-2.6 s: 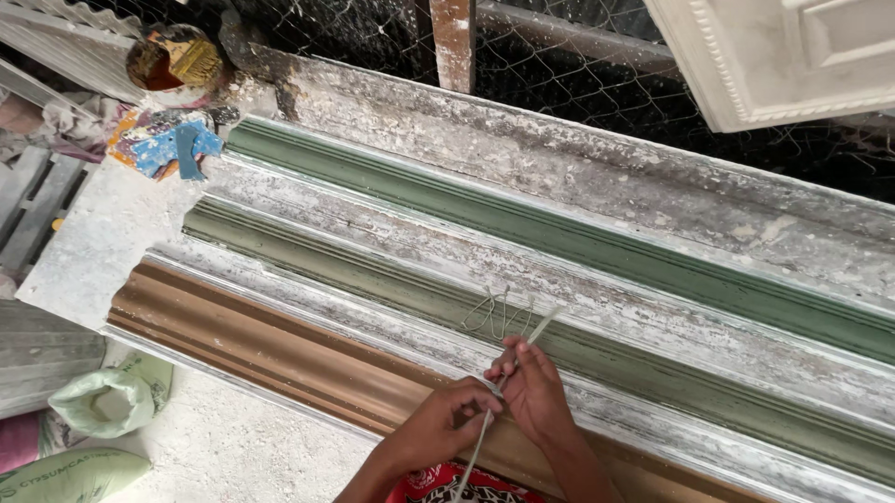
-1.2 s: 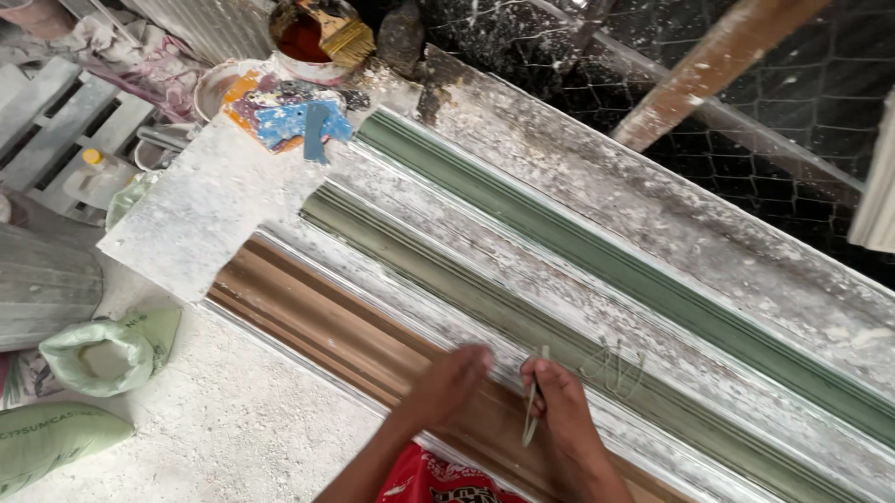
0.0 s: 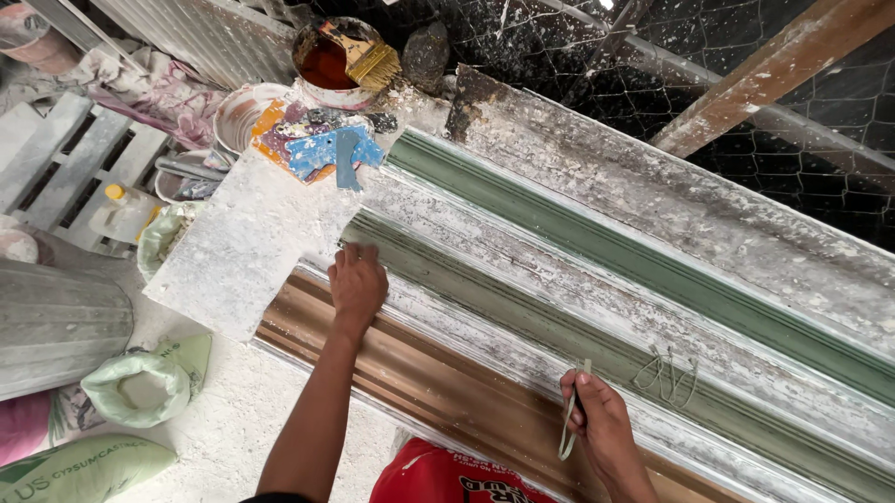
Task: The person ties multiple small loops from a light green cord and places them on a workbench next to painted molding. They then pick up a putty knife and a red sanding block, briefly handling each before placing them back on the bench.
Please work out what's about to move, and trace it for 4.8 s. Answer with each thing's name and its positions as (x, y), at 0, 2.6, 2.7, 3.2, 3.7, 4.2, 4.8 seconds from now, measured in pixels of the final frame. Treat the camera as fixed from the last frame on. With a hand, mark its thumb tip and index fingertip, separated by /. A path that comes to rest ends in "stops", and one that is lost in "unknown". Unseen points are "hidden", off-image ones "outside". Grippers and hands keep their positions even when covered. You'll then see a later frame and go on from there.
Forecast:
light green cord: (572, 408) (515, 319) (528, 340) (530, 372) (533, 371) (572, 389) (564, 387)
putty knife with purple handle: hidden (320, 427) (305, 430) (341, 412) (265, 371) (398, 294) (403, 296)
left hand: (376, 258)/(374, 242) (336, 398)/(350, 413) (330, 403)/(339, 418) (369, 396)/(378, 409) (311, 386)/(304, 372) (425, 286)/(416, 290) (433, 287)/(409, 287)
right hand: (584, 378)/(563, 385) (508, 304)/(500, 316) (516, 309)/(507, 321) (521, 340)/(511, 354) (529, 342)/(517, 355) (570, 354)/(554, 366) (562, 353)/(548, 366)

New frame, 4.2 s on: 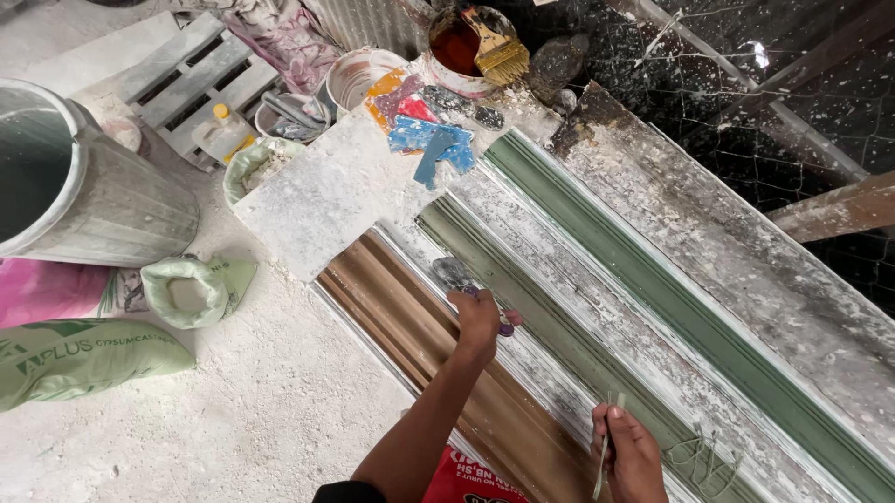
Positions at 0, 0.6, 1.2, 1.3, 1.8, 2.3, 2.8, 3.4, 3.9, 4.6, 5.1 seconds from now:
light green cord: (606, 443) (598, 438) (599, 439) (594, 433) hidden hidden hidden (608, 420) (614, 431) hidden hidden
putty knife with purple handle: (470, 291) (474, 294) (456, 279) (481, 305) (391, 171) (423, 163) (438, 173) stops
left hand: (488, 290)/(477, 291) (496, 293)/(471, 285) (479, 284)/(452, 275) (490, 299)/(464, 288) (404, 180)/(391, 143) (417, 192)/(407, 162) (568, 412)/(601, 422) (583, 412)/(580, 415) (593, 444)/(588, 437) (569, 499)/outside outside
right hand: (615, 408)/(593, 413) (607, 403)/(587, 411) (606, 401)/(587, 410) (603, 400)/(584, 409) (609, 407)/(587, 413) (601, 428)/(575, 431) (578, 427)/(561, 425) (592, 435)/(581, 412) (609, 423)/(591, 407) (559, 493)/(544, 478) outside

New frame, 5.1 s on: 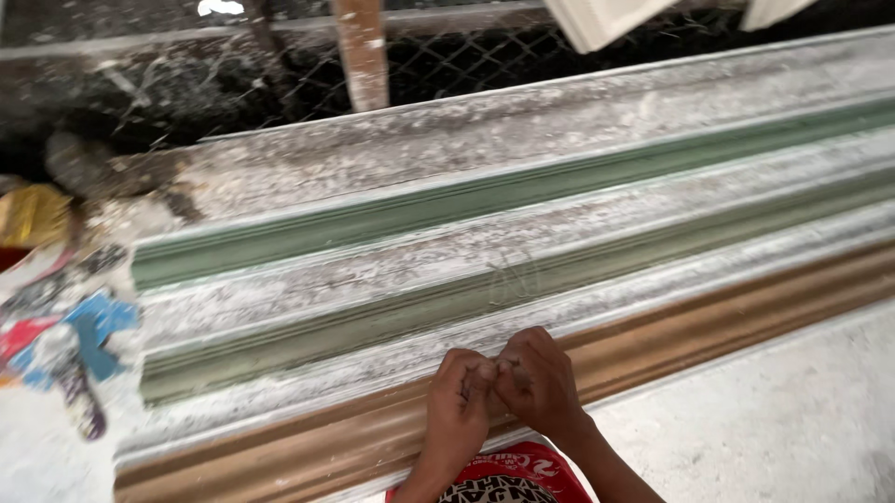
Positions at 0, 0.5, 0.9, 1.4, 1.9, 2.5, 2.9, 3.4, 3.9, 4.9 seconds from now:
light green cord: hidden (571, 350) (607, 360) (586, 343) (559, 324) (575, 326) (577, 328) (581, 328) (567, 333) (555, 328)
left hand: (490, 367)/(495, 370) (572, 351)/(570, 352) (608, 366)/(610, 359) (588, 347)/(589, 346) (563, 329)/(562, 331) (586, 328)/(578, 332) (589, 334)/(583, 328) (575, 340)/(569, 344) (554, 324)/(559, 338) (539, 326)/(552, 325)
right hand: (500, 363)/(507, 365) (579, 361)/(586, 352) (605, 365)/(613, 363) (586, 342)/(583, 335) (562, 342)/(561, 323) (585, 335)/(580, 328) (586, 332)/(581, 327) (600, 318)/(593, 313) (575, 334)/(560, 340) (581, 320)/(564, 321)

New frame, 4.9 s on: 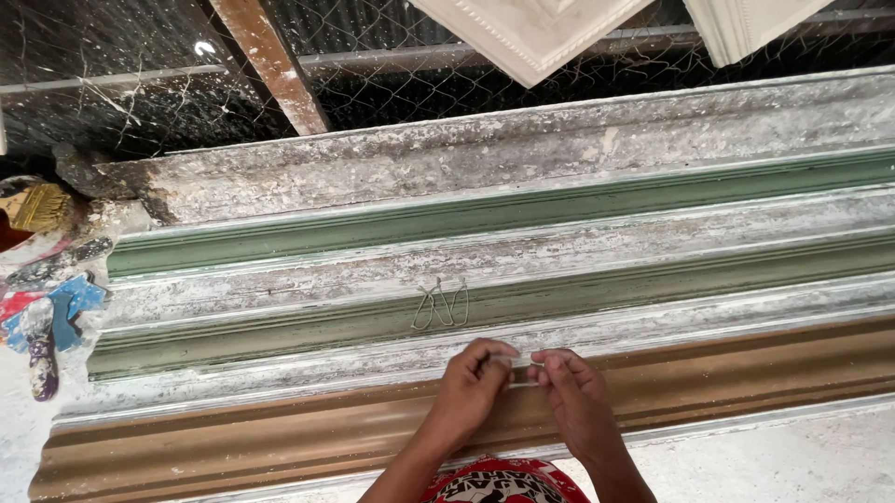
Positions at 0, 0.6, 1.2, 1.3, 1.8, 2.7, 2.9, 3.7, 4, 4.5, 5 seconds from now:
light green cord: (522, 366) (542, 370) (544, 363) (550, 368) (551, 376) (525, 376) (526, 377) (521, 384) (486, 363) (421, 311) (430, 306)
left hand: (501, 361)/(514, 361) (536, 383)/(550, 382) (504, 355)/(521, 364) (520, 371)/(538, 388) (542, 397)/(537, 398) (518, 406)/(528, 412) (524, 407)/(518, 410) (489, 399)/(494, 402) (458, 363)/(465, 365) (419, 340)/(418, 329) (439, 322)/(435, 319)
right hand: (554, 361)/(537, 361) (577, 356)/(562, 360) (582, 354)/(578, 356) (583, 354)/(575, 356) (586, 361)/(578, 366) (558, 359)/(551, 364) (557, 356)/(554, 362) (558, 368)/(555, 377) (559, 360)/(546, 366) (564, 366)/(553, 367) (561, 368)/(550, 369)

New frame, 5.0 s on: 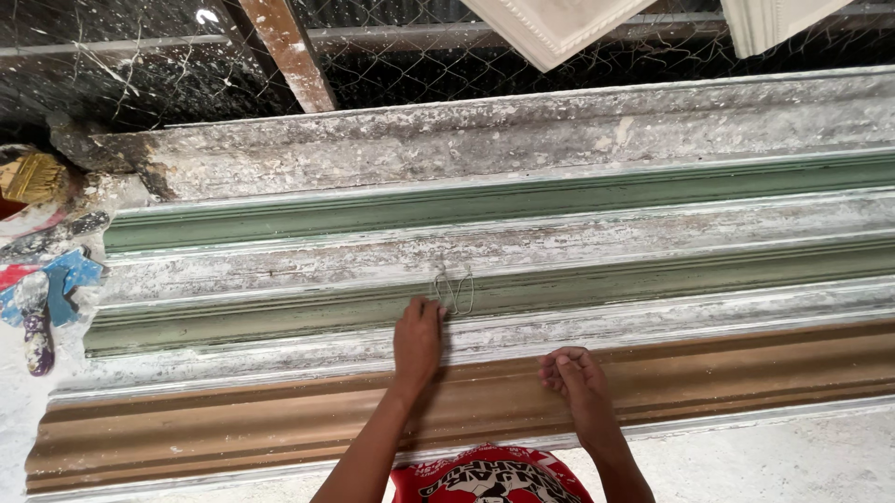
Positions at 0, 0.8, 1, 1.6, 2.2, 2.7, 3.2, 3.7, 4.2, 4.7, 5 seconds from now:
light green cord: (434, 292) (431, 284) (430, 285) (455, 286) (455, 284) (503, 346) (515, 354) (524, 361) (521, 361) (518, 342) (512, 327)
bunch of light green cord loops: (452, 291) (446, 283) (447, 284) (460, 285) (464, 283) (511, 346) (518, 355) (528, 364) (525, 364) (523, 346) (517, 331)
left hand: (441, 308)/(438, 305) (445, 309)/(443, 301) (443, 312)/(443, 302) (449, 314)/(458, 300) (460, 310)/(461, 300) (502, 349)/(500, 343) (508, 359)/(519, 350) (514, 353)/(518, 360) (509, 342)/(510, 349) (506, 317)/(507, 320) (508, 315)/(505, 300)
right hand: (563, 359)/(552, 359) (564, 359)/(553, 360) (563, 360)/(552, 361) (558, 361)/(547, 362) (563, 364)/(550, 365) (516, 370)/(530, 325) (510, 369)/(512, 329) (522, 365)/(516, 360) (536, 378)/(525, 366) (517, 349)/(507, 339) (509, 326)/(502, 325)

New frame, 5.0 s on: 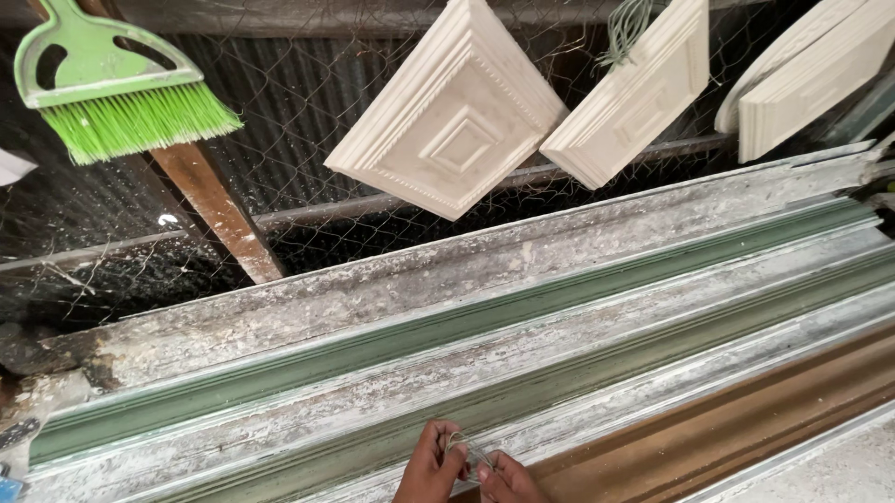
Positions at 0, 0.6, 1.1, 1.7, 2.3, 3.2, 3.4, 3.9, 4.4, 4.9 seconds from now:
light green cord: (470, 454) (507, 477) (532, 326) outside (524, 51) hidden hidden hidden hidden hidden
bunch of light green cord loops: (473, 457) (510, 480) (532, 325) outside (524, 51) hidden hidden hidden hidden hidden
left hand: (465, 443)/(460, 428) (500, 460)/(478, 415) (497, 341)/(479, 321) (505, 365)/(486, 360) (491, 404)/(469, 400) outside outside outside outside outside
right hand: (465, 453)/(459, 455) (505, 484)/(505, 481) (562, 329)/(558, 340) outside (534, 82)/(525, 90) outside outside outside outside outside

